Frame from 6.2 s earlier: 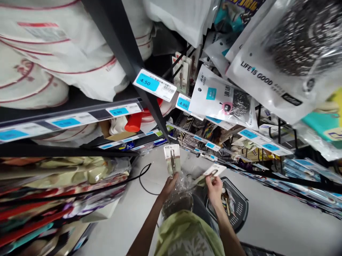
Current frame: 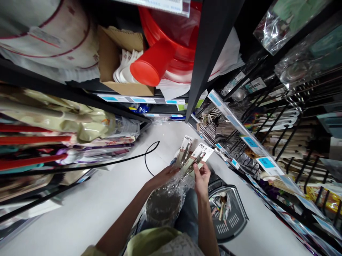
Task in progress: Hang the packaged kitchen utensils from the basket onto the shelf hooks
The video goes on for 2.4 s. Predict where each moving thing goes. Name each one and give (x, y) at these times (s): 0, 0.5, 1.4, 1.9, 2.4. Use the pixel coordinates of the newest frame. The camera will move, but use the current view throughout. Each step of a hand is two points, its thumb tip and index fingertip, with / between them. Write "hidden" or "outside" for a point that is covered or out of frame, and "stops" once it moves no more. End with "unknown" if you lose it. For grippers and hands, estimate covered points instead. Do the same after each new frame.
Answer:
plastic-wrapped mesh strainer with card: (180, 179) (180, 180) (184, 182) (187, 181) (184, 181)
right hand: (195, 164)/(195, 162) (192, 166)/(192, 164) (202, 156)/(204, 159) (199, 152)/(211, 148) (193, 167)/(187, 168)

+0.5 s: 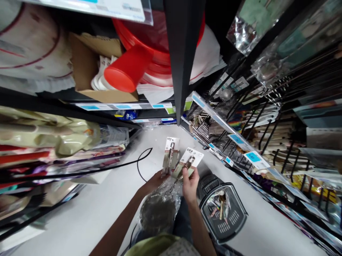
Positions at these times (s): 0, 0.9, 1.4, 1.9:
right hand: (185, 168)/(185, 166) (193, 157)/(196, 159) (190, 153)/(202, 148) (185, 169)/(179, 170)

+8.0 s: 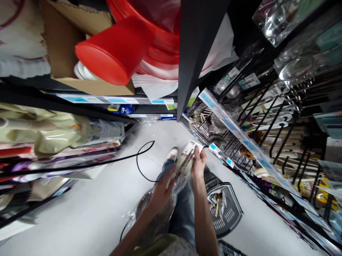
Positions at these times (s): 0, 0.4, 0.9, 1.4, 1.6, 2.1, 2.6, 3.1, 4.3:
plastic-wrapped mesh strainer with card: (167, 191) (168, 190) (193, 174) (204, 165) (207, 163) (206, 161) (208, 157) (206, 154) (204, 154)
left hand: (173, 178)/(175, 168) (177, 178)/(178, 170) (199, 170)/(202, 166) (209, 159)/(214, 156) (210, 157)/(216, 152) (210, 156)/(214, 153) (210, 155)/(214, 152) (210, 153)/(213, 152) (211, 151)/(214, 151)
right hand: (197, 147)/(195, 148) (197, 148)/(196, 150) (227, 154)/(225, 151) (239, 146)/(233, 146) (242, 145)/(236, 143) (238, 145)/(233, 139) (243, 144)/(238, 142) (246, 143)/(243, 142) (248, 142)/(248, 139)

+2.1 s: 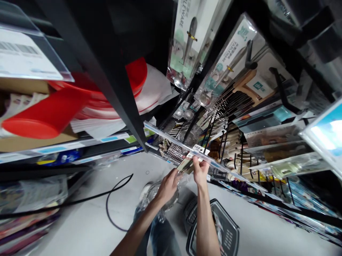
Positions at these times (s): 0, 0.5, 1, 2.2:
plastic-wrapped mesh strainer with card: (174, 181) (175, 177) (173, 175) (171, 174)
right hand: (194, 155)/(192, 152) (199, 154)/(198, 153) (201, 152)/(201, 151) (202, 150)/(204, 148)

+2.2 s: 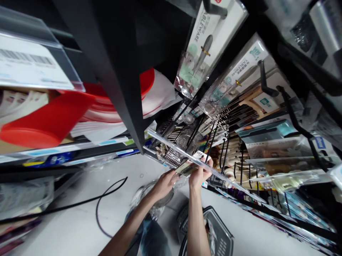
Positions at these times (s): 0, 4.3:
left hand: (177, 176)/(180, 176) (199, 219)/(197, 212)
right hand: (202, 158)/(204, 156) outside

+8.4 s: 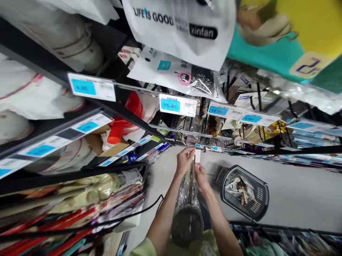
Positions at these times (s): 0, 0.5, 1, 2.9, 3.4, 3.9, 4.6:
plastic-wrapped mesh strainer with card: (190, 199) (190, 158) (191, 151) hidden hidden hidden hidden
wooden-handled brush: hidden hidden hidden (251, 198) (244, 197) (249, 195) (248, 197)
pale green brush with round white head: hidden hidden hidden (231, 184) (231, 184) (231, 184) (233, 191)
left hand: (195, 150)/(196, 148) (191, 133)/(189, 133) (189, 129)/(185, 128) unknown
right hand: (195, 162)/(194, 166) (193, 142)/(191, 146) (192, 136)/(190, 140) (232, 206)/(229, 206) (241, 199)/(243, 199) (242, 202)/(240, 205) unknown

